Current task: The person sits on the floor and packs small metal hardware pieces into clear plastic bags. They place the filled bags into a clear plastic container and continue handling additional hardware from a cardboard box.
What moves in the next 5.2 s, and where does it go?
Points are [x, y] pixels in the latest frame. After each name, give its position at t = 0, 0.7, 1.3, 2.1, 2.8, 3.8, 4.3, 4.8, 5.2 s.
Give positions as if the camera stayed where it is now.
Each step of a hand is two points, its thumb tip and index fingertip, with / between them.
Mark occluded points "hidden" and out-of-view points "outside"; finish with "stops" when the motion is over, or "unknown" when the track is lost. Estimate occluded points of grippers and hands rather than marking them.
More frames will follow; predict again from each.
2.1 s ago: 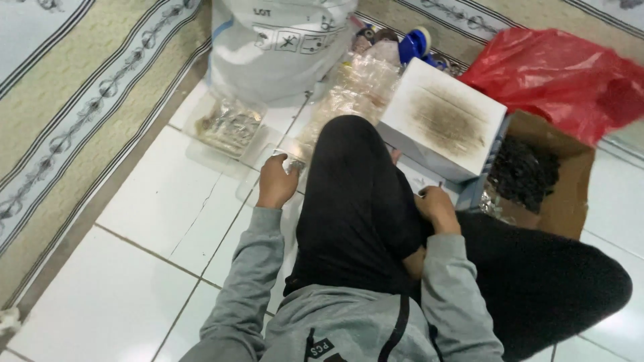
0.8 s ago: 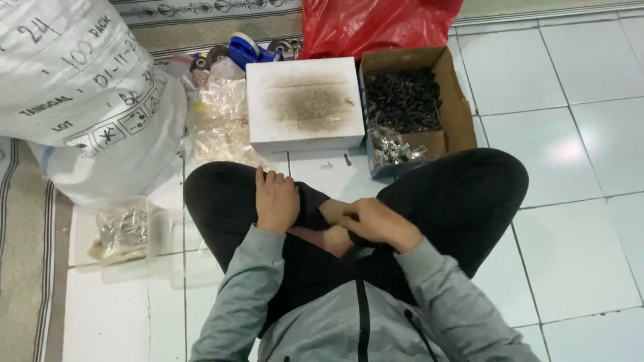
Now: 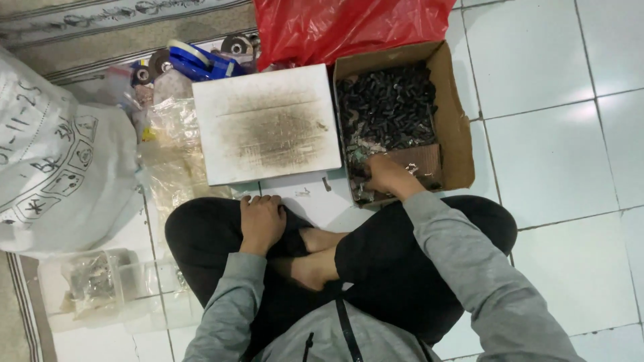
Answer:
handful of silver metal clips: hidden hidden hidden [384, 173] [330, 155] [261, 142] [272, 145] [277, 161] [275, 157]
left hand: [281, 209]/[277, 205] [364, 168]/[363, 171] [364, 167]/[361, 176] [373, 181]/[380, 178] [331, 163]/[338, 143] [248, 143]/[252, 123] [264, 155]/[263, 131] [287, 163]/[273, 143] [342, 185]/[348, 178]
right hand: [364, 189]/[368, 169] [377, 186]/[372, 177] [374, 172]/[373, 170] [391, 181]/[387, 169] [347, 163]/[346, 153] [277, 134]/[275, 121] [287, 137]/[282, 122] [363, 146]/[361, 130] [365, 183]/[368, 175]

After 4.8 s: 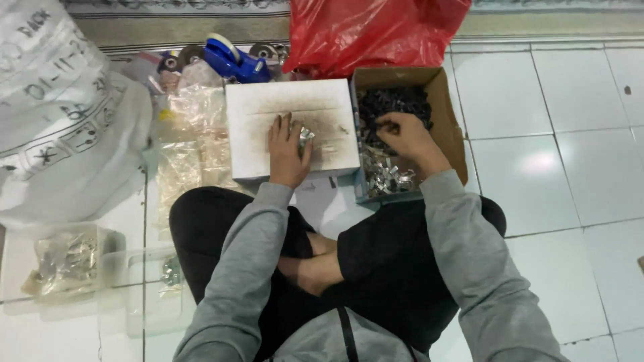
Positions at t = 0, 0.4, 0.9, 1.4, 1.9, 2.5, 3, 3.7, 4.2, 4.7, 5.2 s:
left hand: [311, 142]/[301, 123] [362, 161]/[367, 156] [365, 161]/[371, 155] [324, 126]/[321, 128] [301, 133]/[298, 122] [297, 143]/[294, 122] [343, 145]/[348, 135] [295, 133]/[292, 112] [297, 146]/[299, 118] [297, 141]/[299, 120] [210, 159]/[205, 143]
right hand: [380, 133]/[378, 121] [369, 181]/[372, 176] [387, 172]/[388, 164] [318, 136]/[320, 126] [307, 140]/[309, 125] [305, 145]/[301, 121] [375, 173]/[374, 163] [371, 133]/[372, 131] [313, 139]/[312, 117] [307, 147]/[310, 121] [316, 134]/[317, 120]

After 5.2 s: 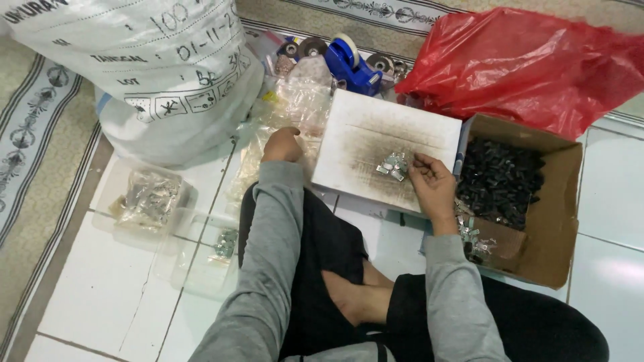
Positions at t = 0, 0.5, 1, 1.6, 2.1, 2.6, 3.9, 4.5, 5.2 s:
small clear plastic bag: hidden hidden [305, 122] [340, 152] [383, 212] [376, 210] [381, 212] [378, 209] [390, 201]
left hand: [295, 151]/[295, 134] [296, 135]/[293, 129] [311, 124]/[307, 122] [339, 151]/[337, 143] [383, 212]/[371, 204] [374, 200]/[376, 207] [382, 206]/[380, 209] [378, 203]/[378, 202] [395, 202]/[388, 203]
right hand: [410, 168]/[417, 154] [412, 169]/[418, 157] [414, 169]/[418, 158] [401, 178]/[408, 163] [392, 214]/[387, 208] [379, 215]/[375, 207] [384, 210]/[377, 209] [384, 212]/[378, 207] [391, 206]/[383, 206]

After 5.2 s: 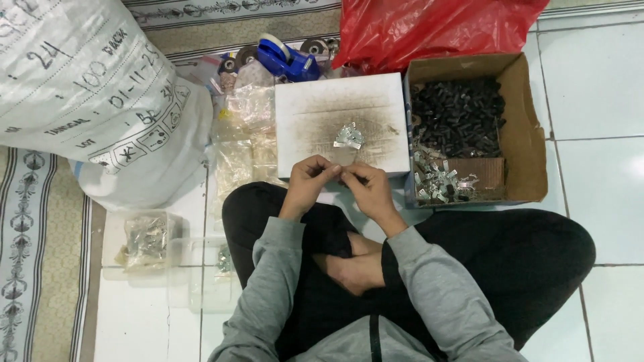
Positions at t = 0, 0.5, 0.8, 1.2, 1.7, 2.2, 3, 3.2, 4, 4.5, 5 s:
handful of silver metal clips: [349, 137] [349, 137] [349, 137] [349, 137] [349, 137] [349, 137] [341, 133] [344, 136] [323, 139] [318, 140] [344, 135]
small clear plastic bag: [341, 167] [334, 164] [334, 165] [336, 162] [333, 165] [304, 142] stops
left hand: [346, 166]/[341, 170] [328, 171]/[329, 161] [334, 171]/[338, 151] [346, 177]/[339, 145] [350, 177]/[341, 152] [322, 144]/[306, 123] [319, 143]/[306, 123] stops
right hand: [343, 171]/[336, 174] [341, 166]/[341, 160] [338, 162]/[339, 156] [344, 160]/[342, 154] [345, 162]/[341, 158] [360, 151]/[366, 137] [342, 140]/[340, 125] [344, 138]/[342, 125] [311, 125]/[314, 114] [310, 128]/[306, 119] [341, 150]/[348, 127]

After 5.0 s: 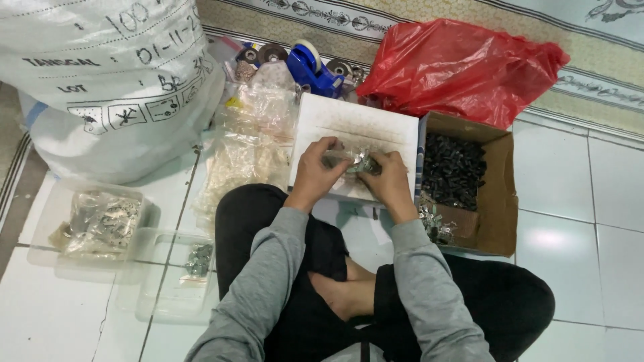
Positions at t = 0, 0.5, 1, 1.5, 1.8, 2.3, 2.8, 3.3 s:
handful of silver metal clips: [361, 162] [360, 161] [364, 162] [357, 160] [359, 164] [357, 160] [364, 159] [349, 154]
right hand: [359, 175]/[369, 156] [369, 165]/[372, 156] [362, 147]/[368, 138] [368, 143]/[364, 132] [349, 182]/[371, 160] [355, 162]/[358, 150] [379, 141]/[376, 143] [352, 149]/[350, 144]

